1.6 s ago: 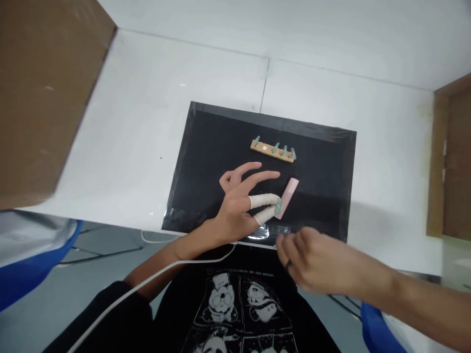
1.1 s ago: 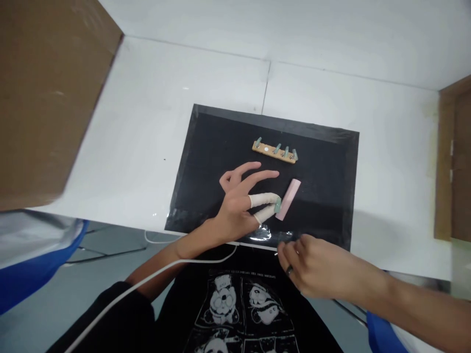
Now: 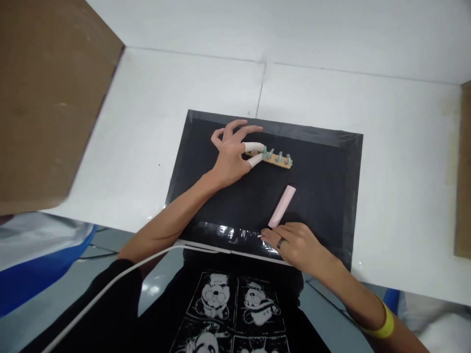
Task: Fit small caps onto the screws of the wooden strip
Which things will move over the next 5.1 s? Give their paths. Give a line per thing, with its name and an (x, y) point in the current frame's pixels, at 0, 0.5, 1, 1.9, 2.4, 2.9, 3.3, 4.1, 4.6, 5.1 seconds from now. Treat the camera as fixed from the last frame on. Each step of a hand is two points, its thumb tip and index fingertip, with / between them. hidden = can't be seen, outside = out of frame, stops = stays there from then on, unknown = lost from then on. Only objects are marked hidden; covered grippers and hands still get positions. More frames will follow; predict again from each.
left hand: (260, 154)/(261, 153) (262, 153)/(261, 153) (262, 153)/(261, 152) (261, 153)/(259, 152) (259, 154)/(260, 147) (257, 157)/(259, 142) (254, 158)/(252, 144) (254, 154)/(252, 142) (249, 153)/(246, 139) (256, 162)/(253, 144)

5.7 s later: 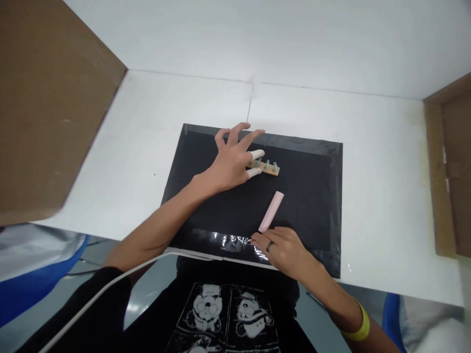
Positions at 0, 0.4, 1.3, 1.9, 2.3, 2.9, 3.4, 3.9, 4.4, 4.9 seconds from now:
small teal cap: (259, 162) (259, 162) (259, 164) (260, 163) (260, 164) (259, 163) (260, 163) (241, 208) (232, 211) (234, 205)
left hand: (255, 165)/(260, 159) (257, 165)/(259, 162) (260, 166)/(257, 165) (260, 167)/(258, 162) (260, 167)/(257, 162) (260, 167)/(257, 162) (260, 165)/(254, 163) (244, 208)/(239, 202) (234, 210)/(230, 208) (237, 211)/(235, 197)

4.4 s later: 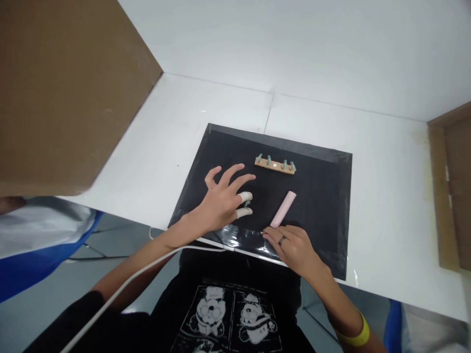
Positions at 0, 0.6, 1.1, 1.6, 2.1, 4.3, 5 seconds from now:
small metal hand tool: hidden hidden (292, 211) (283, 170) (266, 160) (315, 174) (312, 179)
left hand: (249, 204)/(246, 200) (251, 205)/(251, 191) (252, 235)/(264, 181) (262, 263)/(279, 185) (251, 313)/(291, 195) (289, 179)/(288, 140) (257, 233)/(280, 169)
right hand: (266, 234)/(263, 235) (273, 239)/(268, 236) (289, 215)/(284, 211) (280, 176)/(276, 176) (265, 167)/(260, 167) (314, 179)/(265, 186) (327, 182)/(285, 187)

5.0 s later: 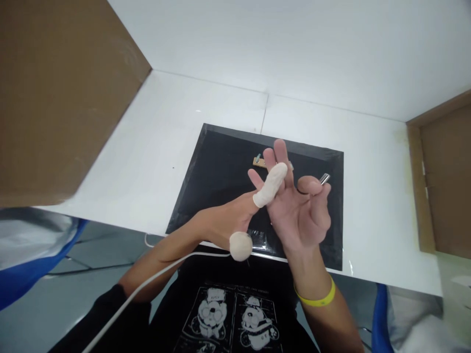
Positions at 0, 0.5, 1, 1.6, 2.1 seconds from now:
small metal hand tool: (324, 179) (341, 164) (382, 179) (332, 226) (284, 217)
right hand: (338, 183)/(297, 189) (341, 170)/(301, 152) (379, 182)/(361, 192) (321, 228)/(315, 225) (284, 220)/(281, 218)

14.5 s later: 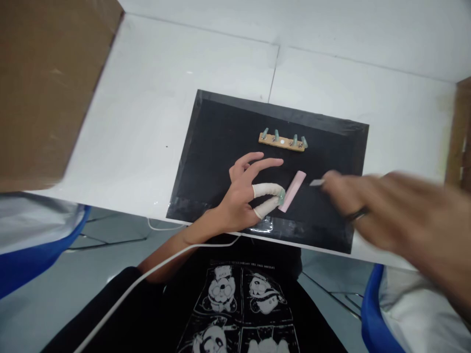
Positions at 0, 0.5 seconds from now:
small metal hand tool: (317, 182) (297, 197)

